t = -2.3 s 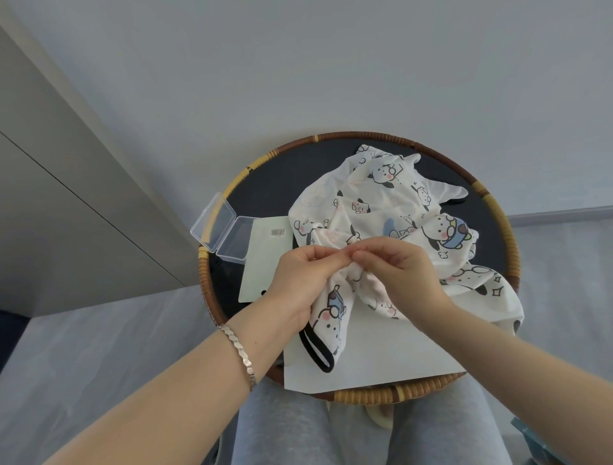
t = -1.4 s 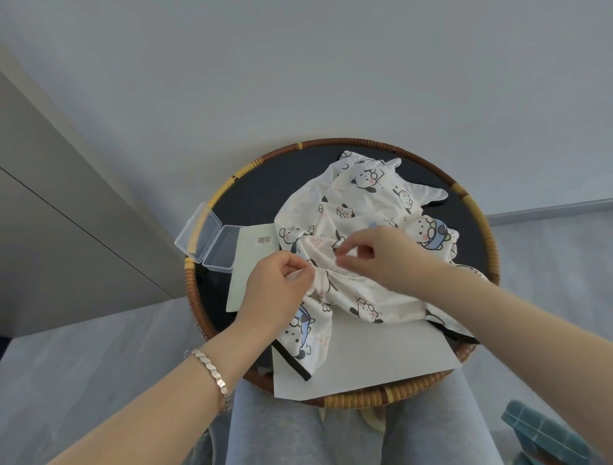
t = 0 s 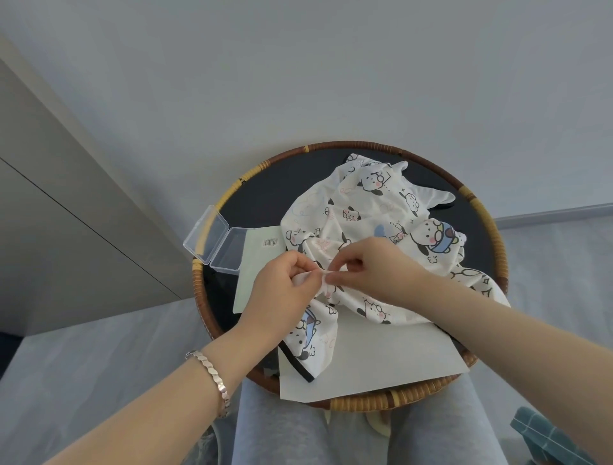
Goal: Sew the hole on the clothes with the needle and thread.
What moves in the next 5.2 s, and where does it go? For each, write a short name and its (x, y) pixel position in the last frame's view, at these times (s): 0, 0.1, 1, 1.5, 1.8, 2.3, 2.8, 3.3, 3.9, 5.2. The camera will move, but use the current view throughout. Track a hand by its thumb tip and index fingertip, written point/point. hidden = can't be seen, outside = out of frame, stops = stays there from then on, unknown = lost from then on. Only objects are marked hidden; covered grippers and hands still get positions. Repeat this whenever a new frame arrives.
sewing needle with white thread: (326, 274) (327, 274) (327, 270) (345, 293) (327, 269) (326, 279) (330, 289) (328, 291) (322, 291) (332, 287)
left hand: (321, 267)/(321, 270) (322, 269)/(322, 273) (319, 264)/(319, 264) (312, 261)/(311, 260) (321, 266)/(322, 266) (315, 278)/(318, 278) (315, 273)/(318, 277) (319, 273)/(319, 275) (320, 277)/(321, 280) (339, 301)/(342, 300)
right hand: (320, 274)/(329, 281) (324, 272)/(333, 282) (325, 265)/(328, 265) (344, 287)/(338, 291) (334, 266)/(327, 254) (345, 262)/(335, 259) (332, 292)/(324, 299) (328, 293)/(321, 301) (324, 290)/(319, 304) (333, 288)/(322, 292)

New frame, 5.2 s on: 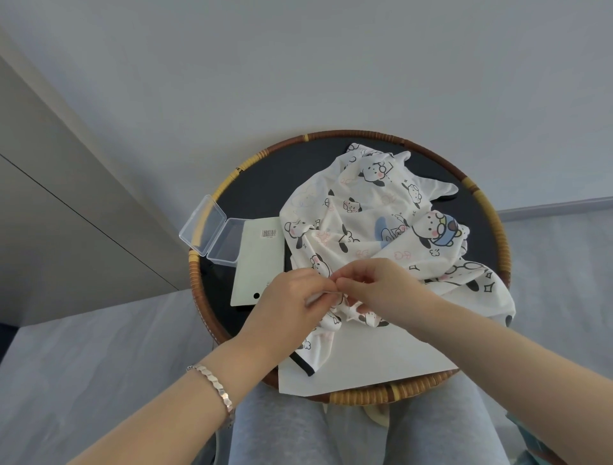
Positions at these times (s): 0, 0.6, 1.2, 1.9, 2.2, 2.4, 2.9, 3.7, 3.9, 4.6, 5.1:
sewing needle with white thread: (333, 281) (360, 235) (336, 273) (337, 269) (372, 248) (387, 244) (349, 240) (338, 282) stops
left hand: (340, 295)/(343, 294) (342, 278)/(338, 284) (328, 270)/(331, 276) (326, 269)/(329, 275) (325, 272)/(327, 279) (327, 273)/(329, 281) (322, 273)/(327, 275) (313, 293)/(311, 272) (313, 287)/(307, 290) (309, 292)/(307, 294) (316, 283)/(324, 279)
right hand: (334, 282)/(323, 286) (378, 232)/(359, 233) (329, 274)/(333, 282) (332, 267)/(338, 278) (374, 248)/(384, 253) (399, 243)/(408, 251) (349, 242)/(348, 240) (331, 289)/(345, 286) (333, 286)/(347, 285) (333, 287)/(349, 285) (331, 296)/(343, 290)

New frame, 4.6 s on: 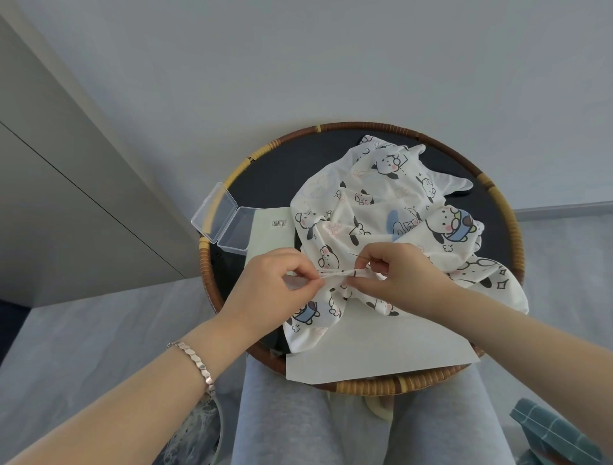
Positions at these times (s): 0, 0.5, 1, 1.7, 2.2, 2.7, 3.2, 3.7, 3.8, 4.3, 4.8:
sewing needle with white thread: (351, 273) (350, 275) (346, 263) (345, 274) (342, 274) (332, 280) (341, 247) (383, 197) (372, 211) (338, 249) (384, 245)
left hand: (321, 281)/(319, 283) (328, 272)/(337, 268) (330, 279)/(334, 276) (327, 290)/(330, 288) (326, 291)/(329, 289) (329, 283)/(336, 280) (342, 250)/(341, 247) (330, 238)/(330, 238) (315, 238)/(316, 238) (320, 246)/(319, 247) (314, 243)/(315, 244)
right hand: (345, 277)/(361, 276) (343, 286)/(355, 280) (350, 256)/(353, 265) (349, 270)/(350, 275) (345, 268)/(346, 272) (330, 277)/(325, 283) (344, 252)/(337, 247) (387, 201)/(376, 198) (384, 206)/(370, 210) (343, 240)/(339, 230) (390, 242)/(388, 252)

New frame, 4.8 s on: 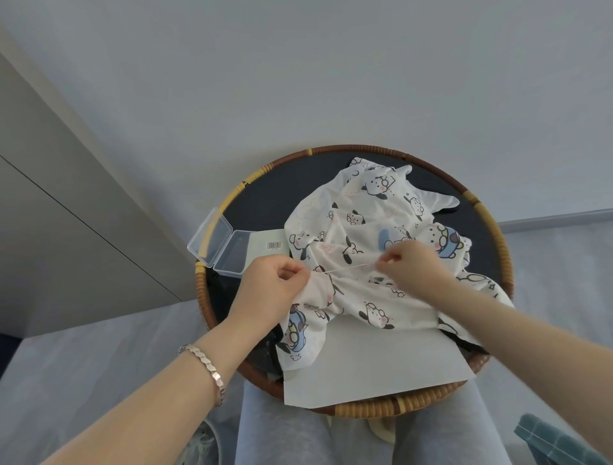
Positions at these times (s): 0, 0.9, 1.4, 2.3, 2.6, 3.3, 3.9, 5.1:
sewing needle with white thread: (375, 264) (392, 266) (321, 277) (312, 303) (311, 303) (321, 297) (341, 252) (403, 244)
left hand: (307, 266)/(308, 266) (306, 265)/(308, 267) (309, 277)/(309, 277) (304, 282)/(303, 283) (310, 286)/(311, 289) (320, 291)/(326, 292) (337, 293)/(336, 294) (325, 285)/(323, 293)
right hand: (382, 261)/(380, 270) (398, 265)/(404, 272) (340, 276)/(320, 280) (312, 303)/(306, 310) (311, 303)/(304, 311) (319, 299)/(317, 297) (341, 248)/(333, 253) (418, 237)/(421, 248)

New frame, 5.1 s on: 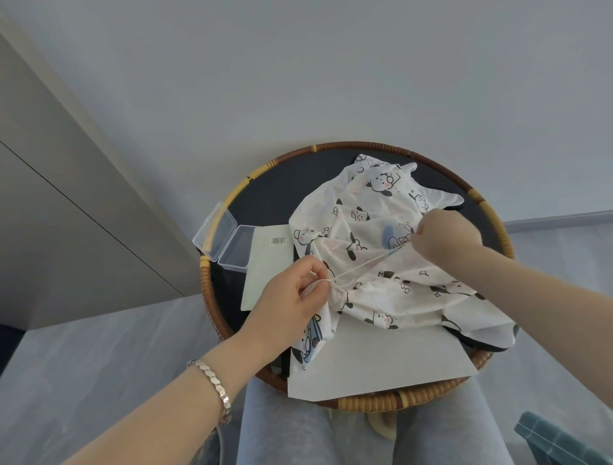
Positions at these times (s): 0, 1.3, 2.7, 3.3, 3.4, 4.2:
sewing needle with white thread: (408, 241) (354, 247) (328, 276) (321, 288) (321, 285) (352, 265)
left hand: (330, 280)/(329, 287) (316, 289)/(316, 289) (311, 286)/(316, 283) (316, 289)/(323, 287) (318, 286)/(325, 286) (355, 268)/(353, 270)
right hand: (423, 233)/(425, 245) (354, 244)/(354, 253) (330, 271)/(325, 281) (323, 284)/(313, 288) (326, 283)/(316, 287) (354, 264)/(351, 267)

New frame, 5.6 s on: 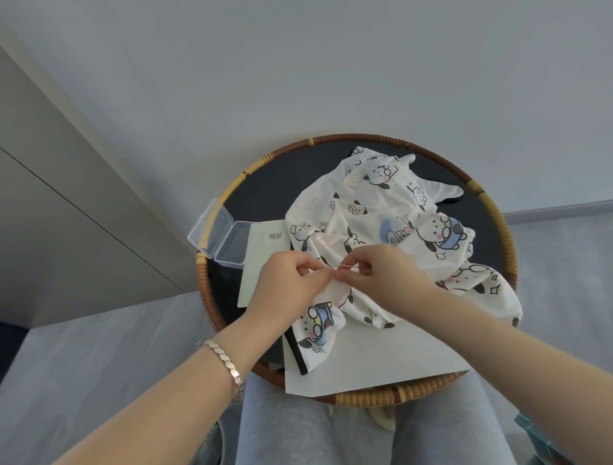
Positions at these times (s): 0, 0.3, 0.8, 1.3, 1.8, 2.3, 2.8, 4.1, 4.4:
sewing needle with white thread: (338, 268) (389, 254) (336, 270) (340, 276) (373, 319) (323, 268) (354, 316) hidden hidden
left hand: (332, 265)/(330, 271) (320, 265)/(320, 272) (325, 266)/(324, 271) (329, 267)/(319, 275) (298, 247)/(295, 258) (320, 262)/(317, 268) (300, 256)/(296, 268) (358, 300)/(355, 301) (341, 295)/(339, 292)
right hand: (328, 268)/(337, 271) (402, 253)/(396, 260) (330, 273)/(335, 272) (337, 277)/(349, 285) (366, 323)/(382, 325) (320, 268)/(322, 274) (348, 318)/(354, 322) (409, 291)/(420, 280) (347, 289)/(340, 267)

